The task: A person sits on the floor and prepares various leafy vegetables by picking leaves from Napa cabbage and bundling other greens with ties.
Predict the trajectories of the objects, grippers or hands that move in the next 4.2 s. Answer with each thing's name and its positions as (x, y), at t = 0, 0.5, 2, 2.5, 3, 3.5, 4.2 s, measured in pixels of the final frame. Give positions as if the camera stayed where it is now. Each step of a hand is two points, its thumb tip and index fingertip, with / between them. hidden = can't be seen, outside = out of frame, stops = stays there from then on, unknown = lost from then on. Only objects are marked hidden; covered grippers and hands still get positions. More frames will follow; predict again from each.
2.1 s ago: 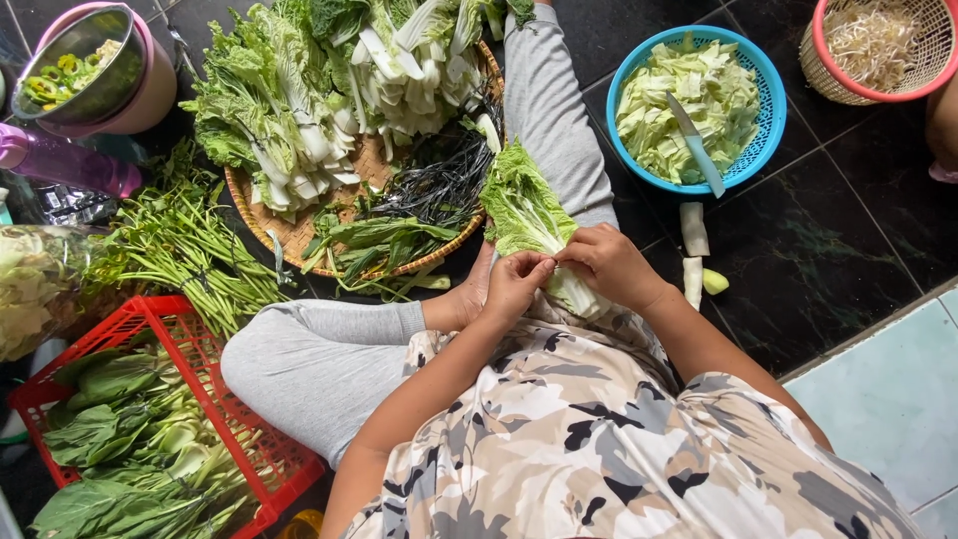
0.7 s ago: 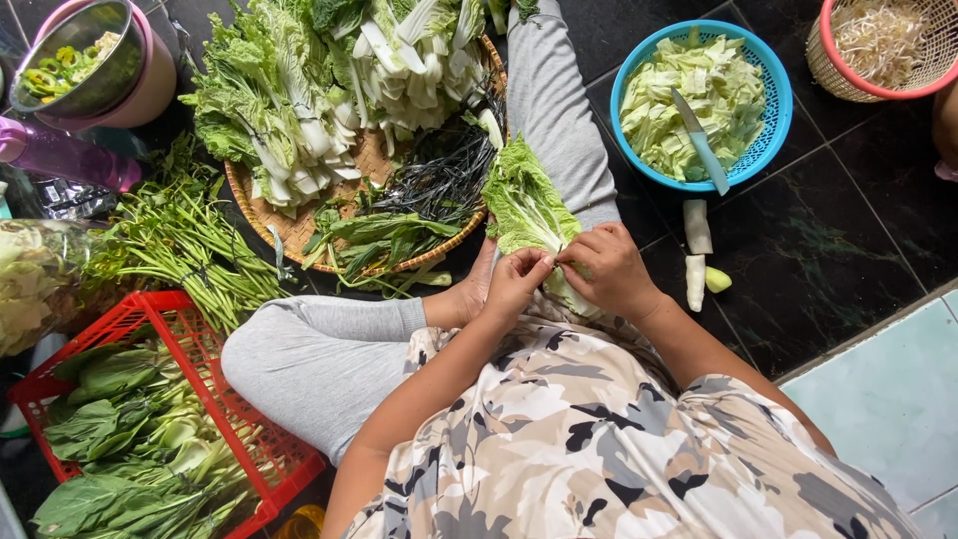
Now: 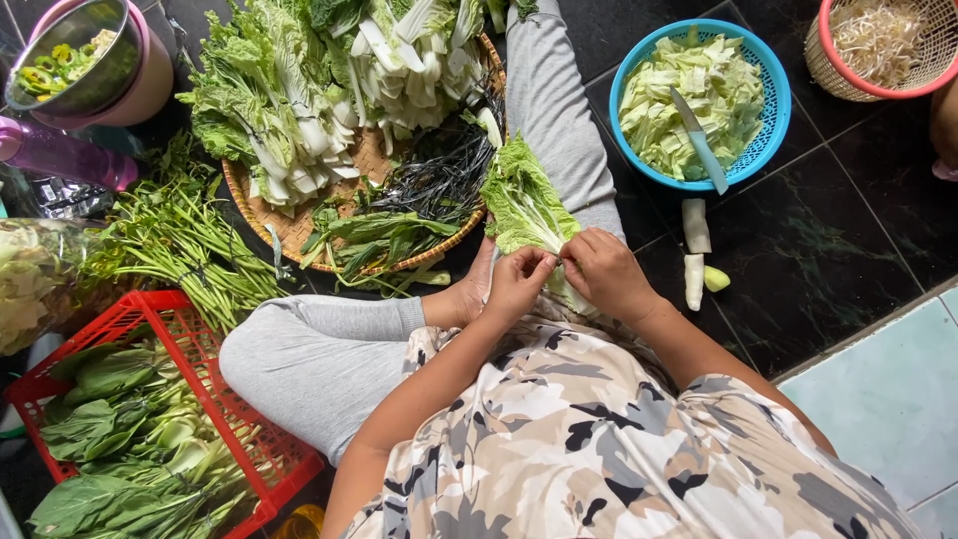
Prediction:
napa cabbage leaf bundle: (534, 220) (535, 220) (534, 220) (535, 221) (540, 226) (533, 227) (189, 81)
left hand: (555, 256)/(556, 262) (555, 257)/(556, 261) (557, 263)/(554, 264) (545, 255)/(536, 254) (517, 256)/(513, 249) (507, 316)/(506, 282) (485, 248)/(476, 215)
right hand: (564, 258)/(567, 256) (562, 265)/(564, 259) (564, 267)/(567, 265) (573, 264)/(578, 265) (581, 281)/(601, 255) (586, 262)/(592, 262) (161, 81)/(167, 73)

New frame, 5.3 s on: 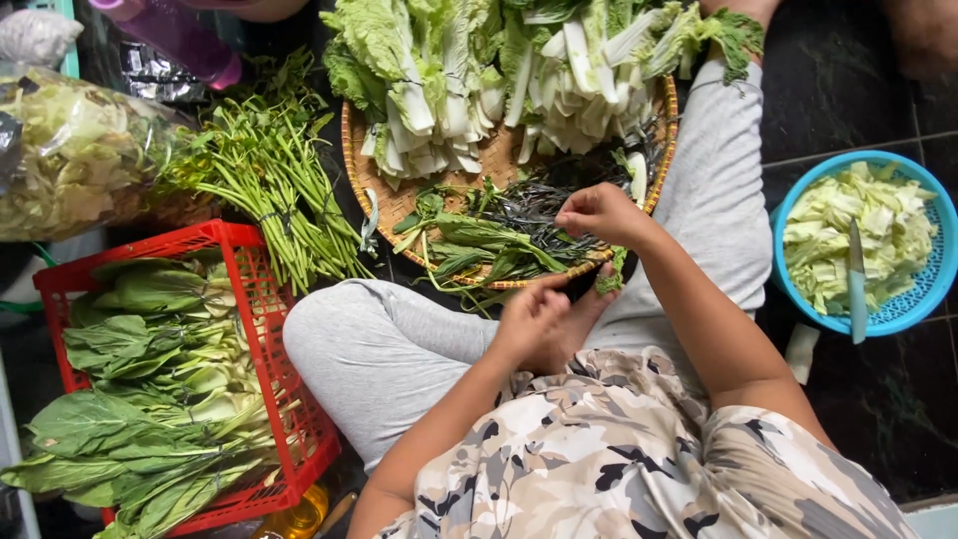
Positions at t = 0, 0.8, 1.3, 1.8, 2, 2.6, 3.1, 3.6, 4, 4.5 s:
napa cabbage leaf bunch: hidden hidden hidden hidden outside (624, 4) outside (764, 75) (814, 246) (709, 313)
thin black tie: (560, 228) (721, 343) (704, 348) (704, 348) (704, 348) (704, 348) (704, 348) (704, 348) (704, 348) hidden
left hand: (567, 302)/(563, 275) (652, 330)/(646, 332) (652, 342)/(647, 343) (656, 342)/(649, 344) (661, 343)/(653, 344) (660, 340)/(652, 342) (665, 341)/(657, 343) (658, 340)/(653, 343) (650, 333)/(644, 334) (645, 348)/(642, 345)
right hand: (556, 222)/(560, 227) (766, 345)/(770, 353) (655, 121)/(660, 108) (663, 23)/(665, 12) outside (571, 73)/(640, 13) outside (797, 169)/(809, 101) (782, 363)/(851, 309) (711, 391)/(750, 339)

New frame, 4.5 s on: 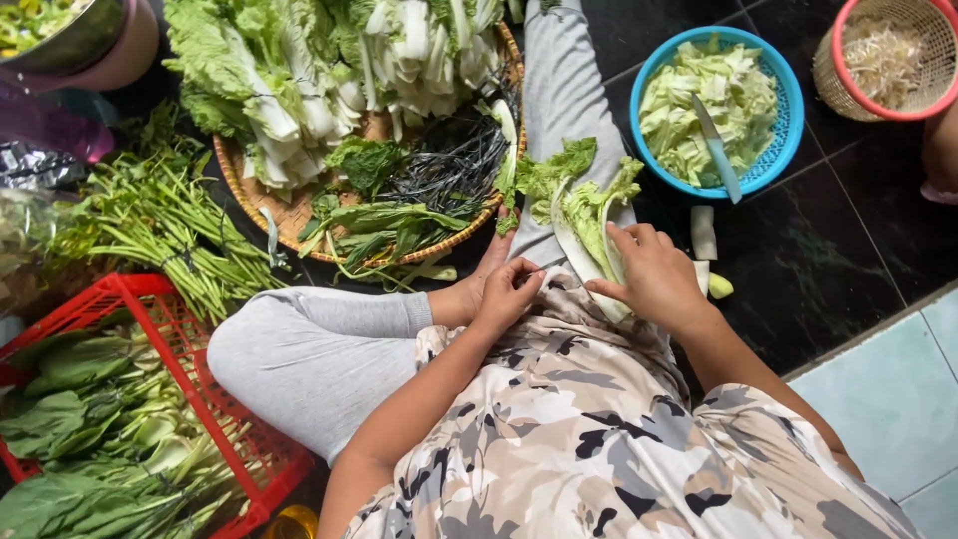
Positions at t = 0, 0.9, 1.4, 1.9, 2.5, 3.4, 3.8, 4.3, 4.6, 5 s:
napa cabbage leaf bunch: (590, 225) (586, 183) (586, 183) (591, 239) (596, 247) stops
dark green leaf: (367, 162) (352, 155) (569, 107) (591, 230) (577, 248) (588, 240) stops
narrow cabbage leaf with white stalk: (507, 157) (507, 157) (507, 157) (507, 157) (497, 145) (559, 191) hidden hidden hidden hidden
left hand: (543, 274)/(541, 273) (529, 276)/(532, 270) (511, 269)/(504, 243) (614, 320)/(621, 298) (585, 307)/(579, 288) (571, 278)/(563, 270) (570, 295)/(566, 292) (509, 343)/(497, 350) (540, 277)/(532, 254) (559, 286)/(557, 280)
right hand: (590, 286)/(610, 229) (382, 156)/(365, 144) (618, 150)/(618, 128) (597, 187)/(604, 162) (497, 163)/(493, 169) (588, 225)/(602, 184) (603, 276)/(611, 236) (639, 254)/(641, 229) (640, 250)/(640, 247) (649, 267)/(647, 266)

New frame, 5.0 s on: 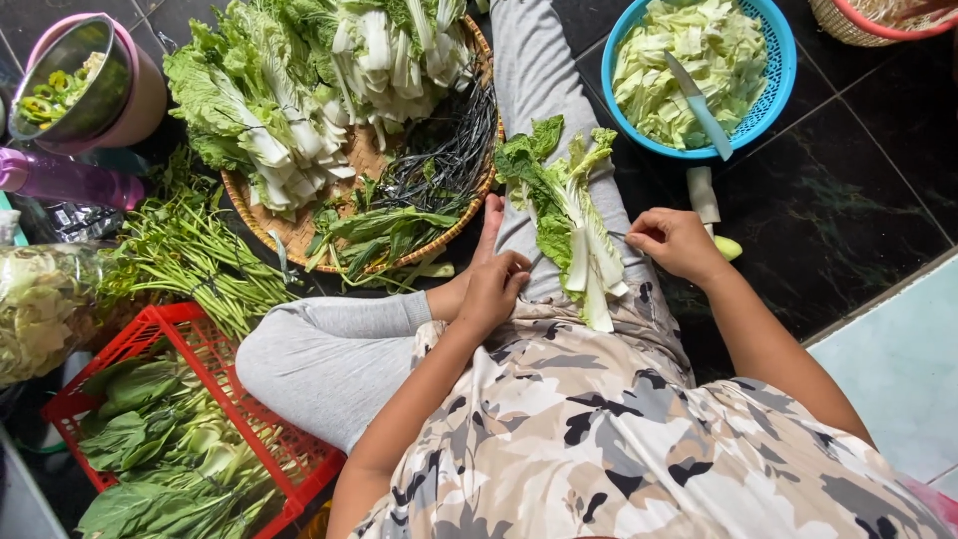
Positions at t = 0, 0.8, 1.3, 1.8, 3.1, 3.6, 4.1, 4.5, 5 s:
thin black tie: (614, 234) (572, 237) stops
left hand: (531, 268)/(529, 263) (569, 243)/(564, 242) (565, 237)/(560, 231) (562, 244)/(563, 242) (556, 241)/(551, 240) (567, 246)/(563, 251) (576, 255)/(574, 248) (576, 254)/(570, 252) (570, 255)/(573, 235)
right hand: (629, 238)/(627, 237) (577, 226)/(581, 228) (568, 241)/(568, 236) (568, 234)/(570, 229) (584, 238)/(589, 241) (585, 230)/(593, 231) (573, 234)/(580, 228) (568, 257)/(574, 234) (572, 232)/(570, 230)

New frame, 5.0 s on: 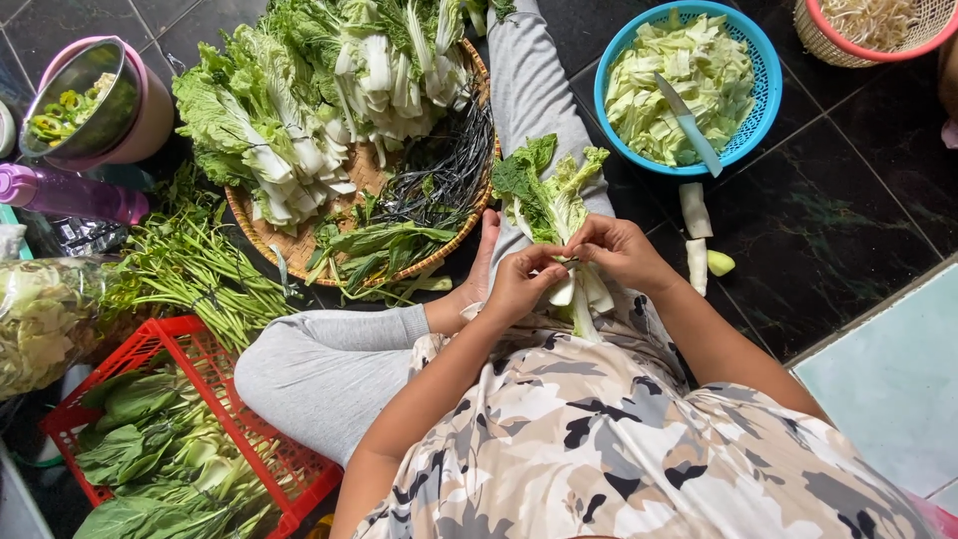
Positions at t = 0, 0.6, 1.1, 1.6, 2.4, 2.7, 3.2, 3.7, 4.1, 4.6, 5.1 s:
left hand: (566, 270)/(569, 251) (556, 272)/(549, 268) (550, 269)/(546, 269) (544, 266)/(542, 270) (557, 257)/(556, 254) (555, 258)/(555, 256) (553, 262)/(553, 258) stops
right hand: (568, 248)/(566, 247) (575, 266)/(574, 256) (586, 259)/(590, 259) (586, 258)/(593, 261) (558, 252)/(555, 252) (557, 257)/(557, 257) (561, 261)/(566, 257) (560, 267)/(558, 263) stops

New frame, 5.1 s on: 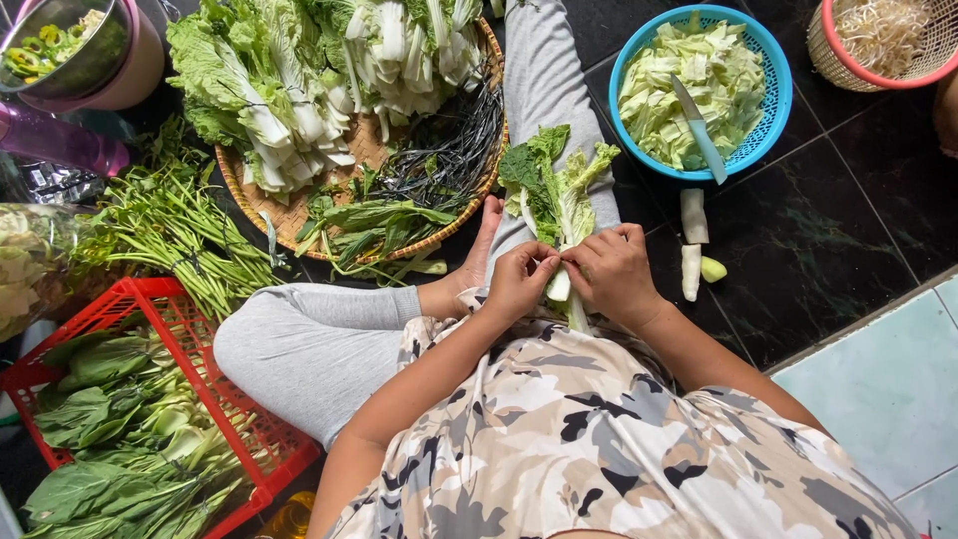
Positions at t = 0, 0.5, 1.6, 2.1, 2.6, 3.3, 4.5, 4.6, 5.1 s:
napa cabbage leaf bunch: (561, 214) (560, 216) (557, 222) (502, 179) (216, 75) (220, 112) stops
thin black tie: (561, 256) (560, 262) (558, 260) (532, 196) hidden hidden hidden hidden hidden
thin black tie: hidden hidden hidden hidden hidden hidden (462, 150) (469, 163) (489, 229)
left hand: (558, 258)/(559, 258) (549, 254)/(546, 255) (483, 323)/(478, 314) (495, 325)/(489, 315) (483, 297)/(480, 298) (473, 329)/(470, 326) (472, 325)/(473, 321) (469, 308)/(473, 307) (472, 207)/(484, 208)
right hand: (564, 259)/(568, 259) (572, 262)/(577, 265) (567, 295)/(586, 273) (539, 205)/(528, 169) (203, 50)/(211, 56) (467, 123)/(469, 121) (468, 155)/(463, 149) (471, 166)/(466, 159) (507, 242)/(502, 236)

